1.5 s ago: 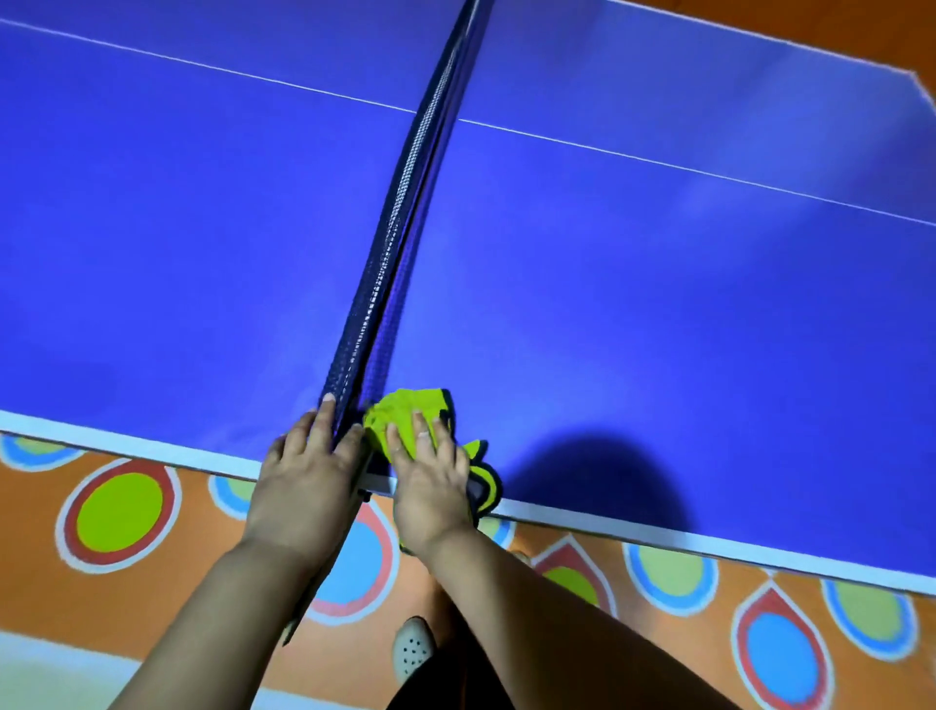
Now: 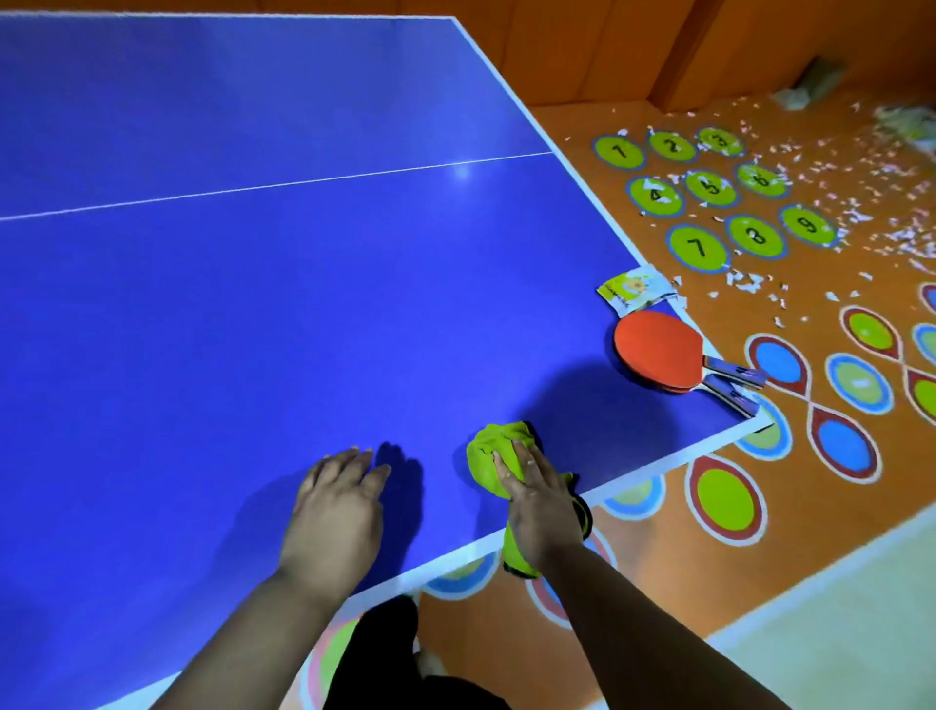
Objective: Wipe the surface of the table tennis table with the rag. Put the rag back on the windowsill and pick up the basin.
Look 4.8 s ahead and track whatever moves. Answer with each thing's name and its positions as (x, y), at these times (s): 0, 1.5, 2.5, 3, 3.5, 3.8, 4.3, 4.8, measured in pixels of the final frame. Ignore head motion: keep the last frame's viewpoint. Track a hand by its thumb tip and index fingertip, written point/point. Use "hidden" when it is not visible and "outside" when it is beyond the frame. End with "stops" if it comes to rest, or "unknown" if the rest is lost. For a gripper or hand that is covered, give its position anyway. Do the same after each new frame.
green rag with black trim: (512, 476) outside outside (861, 28) outside outside outside outside
left hand: (358, 526)/(373, 494) outside/(929, 332) (911, 104)/(930, 92) unknown
right hand: (515, 520)/(491, 465) outside (902, 139)/(922, 117) (830, 51)/(827, 42) outside outside outside outside

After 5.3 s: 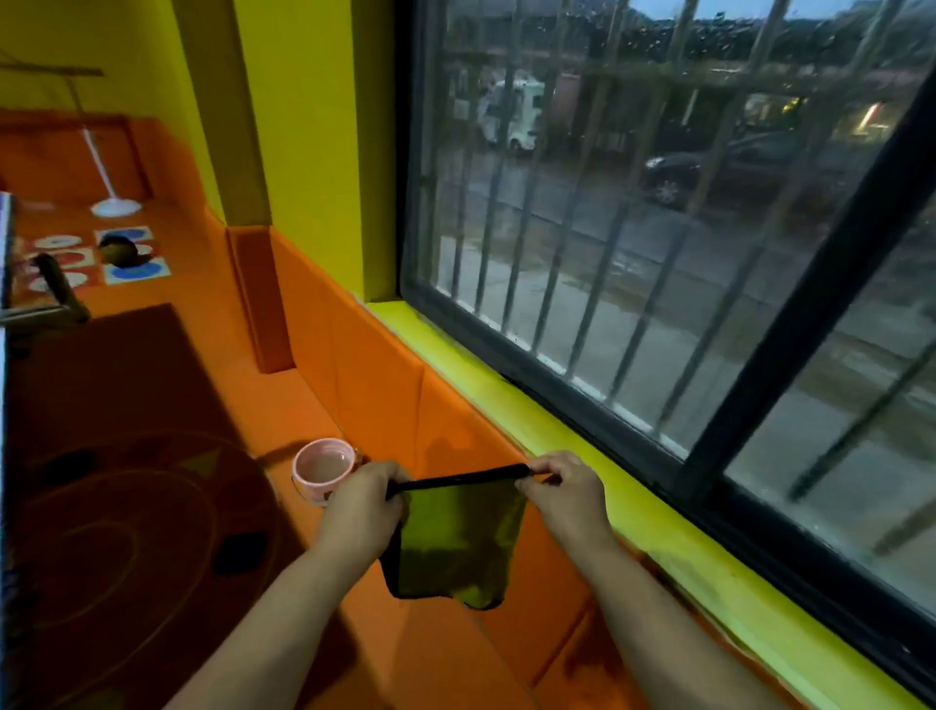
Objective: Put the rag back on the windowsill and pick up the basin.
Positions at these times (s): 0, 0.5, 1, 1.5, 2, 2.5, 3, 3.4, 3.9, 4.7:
green rag with black trim: (455, 539) (407, 436) (366, 285) (394, 311) (403, 328) (407, 341) (395, 327) stops
left hand: (395, 497)/(413, 496) (368, 388)/(379, 382) (333, 247)/(339, 244) (395, 305)/(405, 301) (412, 315)/(418, 316) (389, 305)/(396, 299) (379, 304)/(383, 314) (456, 353)/(467, 360) (599, 493)/(617, 505) outside
right hand: (516, 480)/(521, 476) (454, 377)/(444, 368) (396, 249)/(391, 237) (421, 294)/(430, 301) (430, 344)/(430, 329) (398, 338)/(417, 355) (391, 340)/(402, 345) (463, 397)/(466, 407) (650, 602)/(648, 620) outside

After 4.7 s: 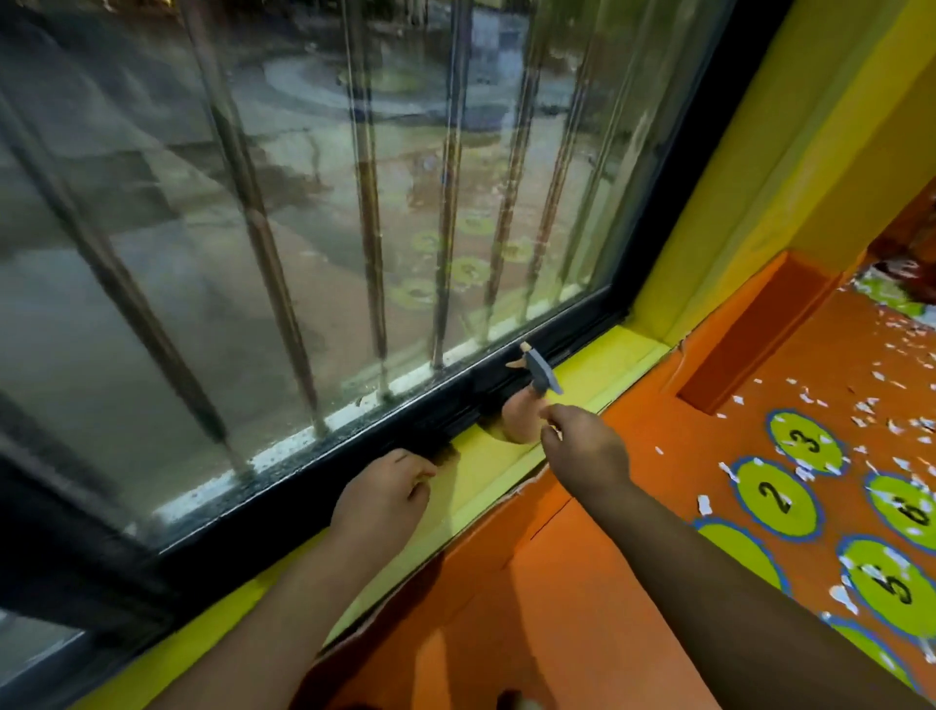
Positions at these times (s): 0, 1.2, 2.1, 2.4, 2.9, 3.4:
peach spray bottle: (525, 407) outside outside outside outside outside
left hand: (424, 475)/(438, 463) outside unknown
right hand: (550, 420)/(543, 411) outside unknown

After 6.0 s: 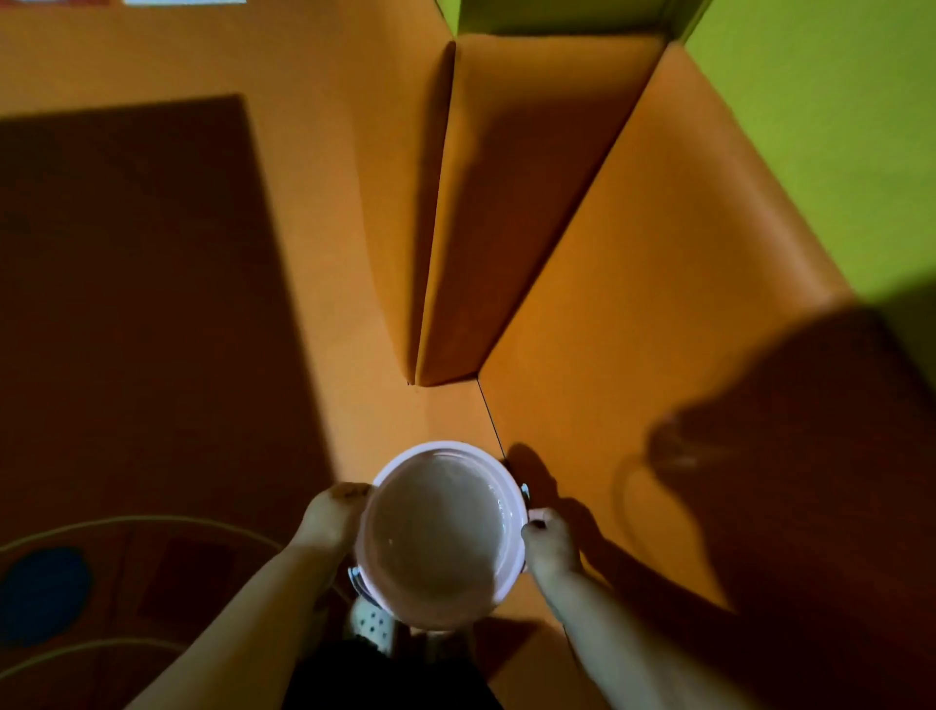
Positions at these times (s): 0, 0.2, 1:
pink plastic basin: (442, 534) (441, 472) (448, 423)
left hand: (368, 500)/(388, 502) (392, 436)/(385, 427) (410, 398)/(416, 393)

